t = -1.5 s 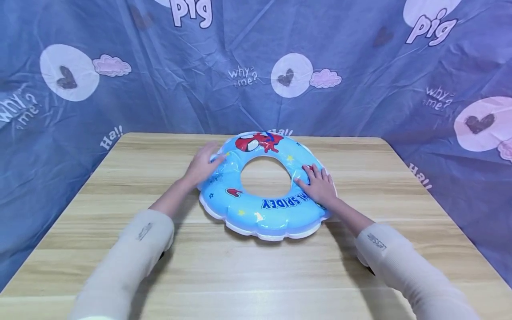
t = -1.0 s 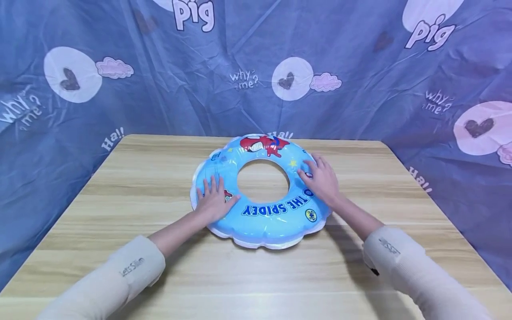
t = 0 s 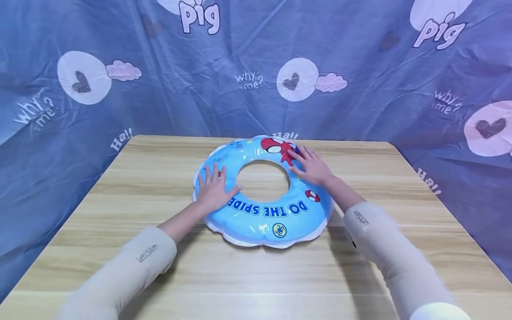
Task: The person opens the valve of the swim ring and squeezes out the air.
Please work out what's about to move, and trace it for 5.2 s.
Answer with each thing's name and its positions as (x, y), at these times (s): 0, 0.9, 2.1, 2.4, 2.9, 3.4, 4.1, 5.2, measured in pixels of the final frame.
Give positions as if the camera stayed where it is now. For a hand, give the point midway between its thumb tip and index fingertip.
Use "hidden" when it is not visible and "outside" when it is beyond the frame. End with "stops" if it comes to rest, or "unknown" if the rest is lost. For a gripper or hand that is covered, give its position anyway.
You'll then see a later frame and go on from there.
left hand: (235, 175) (240, 162) (238, 160) (234, 162) (235, 167) (235, 167) unknown
right hand: (295, 161) (300, 165) (300, 165) (303, 167) (300, 171) unknown

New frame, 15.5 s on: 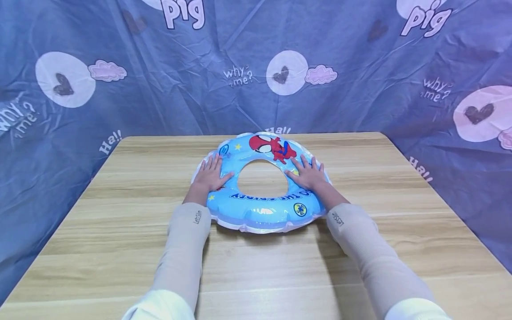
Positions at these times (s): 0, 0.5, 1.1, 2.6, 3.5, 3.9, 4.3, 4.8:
blue Spider-Man swim ring: (262, 183) (263, 183) (262, 183) (265, 185) (266, 190) (267, 193) (264, 191) (265, 184)
left hand: (230, 164) (230, 164) (230, 165) (229, 167) (220, 168) (239, 168) (233, 173) (237, 165)

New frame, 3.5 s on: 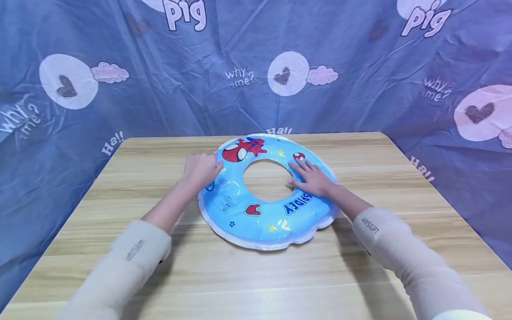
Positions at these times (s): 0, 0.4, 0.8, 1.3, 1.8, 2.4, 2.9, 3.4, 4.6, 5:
blue Spider-Man swim ring: (268, 190) (269, 193) (265, 191) (267, 184) (268, 179) (267, 178) (268, 178) (266, 187) stops
left hand: (222, 168) (241, 168) (235, 174) (239, 166) unknown

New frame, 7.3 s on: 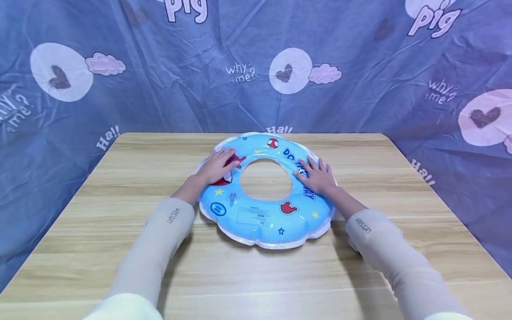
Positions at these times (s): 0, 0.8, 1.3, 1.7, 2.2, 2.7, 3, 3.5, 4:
left hand: (243, 157) (285, 226) (257, 214) (285, 217) (250, 214) (235, 155) (237, 156) (238, 159) (238, 160)
right hand: (303, 166) (303, 171) (308, 184) (298, 167) (305, 186) (310, 156) (307, 162) unknown

